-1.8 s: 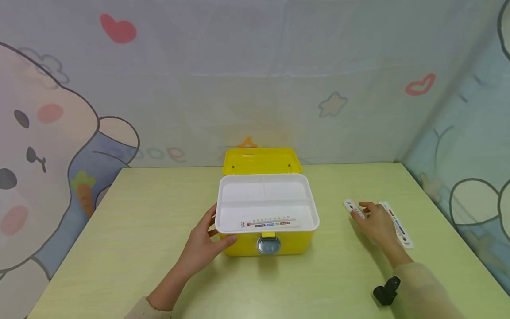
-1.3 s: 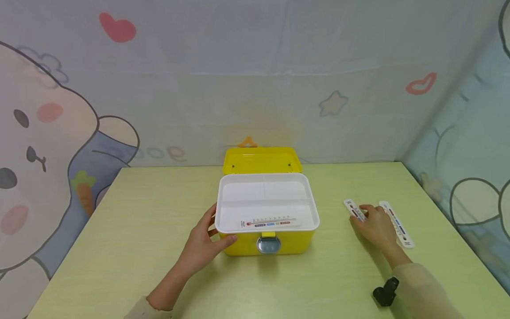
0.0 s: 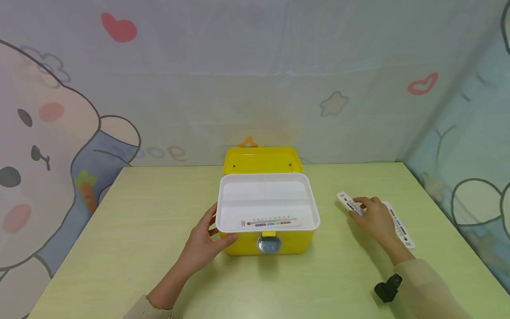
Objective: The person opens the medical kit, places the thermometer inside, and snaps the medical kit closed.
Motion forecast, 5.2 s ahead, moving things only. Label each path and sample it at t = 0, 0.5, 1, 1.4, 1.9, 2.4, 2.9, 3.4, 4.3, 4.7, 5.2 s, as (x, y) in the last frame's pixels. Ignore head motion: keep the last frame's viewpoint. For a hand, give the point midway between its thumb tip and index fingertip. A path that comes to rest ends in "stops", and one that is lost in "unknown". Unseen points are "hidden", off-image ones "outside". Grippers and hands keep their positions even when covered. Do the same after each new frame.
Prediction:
white cased thermometer: (355, 207) (346, 197) (339, 182) (329, 177) (305, 182) (290, 192) (278, 199) (265, 208) (262, 208) (262, 212) (267, 211)
right hand: (345, 203) (336, 195) (330, 182) (320, 178) (298, 183) (284, 192) (273, 198) (260, 204) (257, 205) (257, 204) (260, 201)

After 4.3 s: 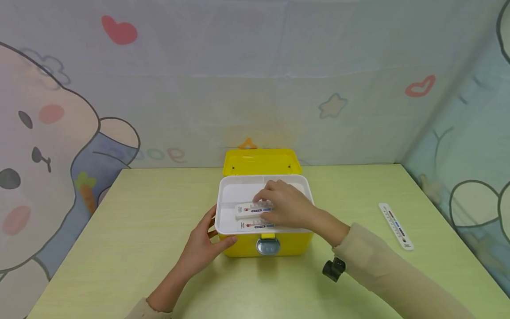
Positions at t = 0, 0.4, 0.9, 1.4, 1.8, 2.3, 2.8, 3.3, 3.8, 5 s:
right hand: (256, 207) (256, 205) (260, 202) (279, 196) (300, 190) (327, 190) (356, 190) (374, 194) (382, 202) (381, 214)

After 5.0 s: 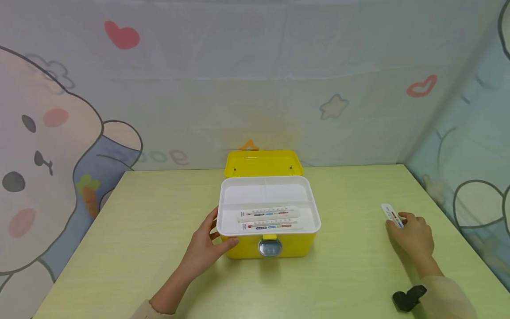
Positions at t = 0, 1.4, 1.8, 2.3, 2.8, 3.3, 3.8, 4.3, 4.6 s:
white cased thermometer: (397, 222) (389, 214) (383, 210) (372, 202) (355, 195) (338, 190) (314, 194) (293, 200) (283, 205)
right hand: (384, 215) (377, 210) (371, 205) (360, 199) (345, 194) (329, 190) (307, 194) (288, 199) (278, 204)

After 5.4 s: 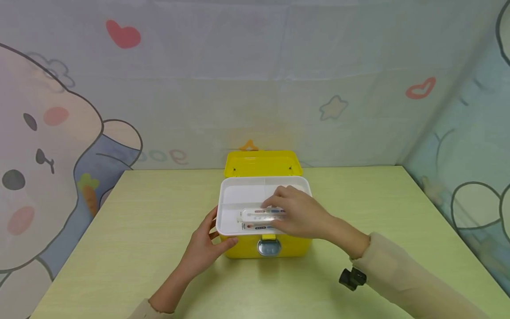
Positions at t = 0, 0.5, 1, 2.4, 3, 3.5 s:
white cased thermometer: (269, 215) (265, 221) (264, 220) (274, 225) stops
right hand: (265, 213) (261, 217) (260, 216) (269, 201) (287, 172) (296, 162)

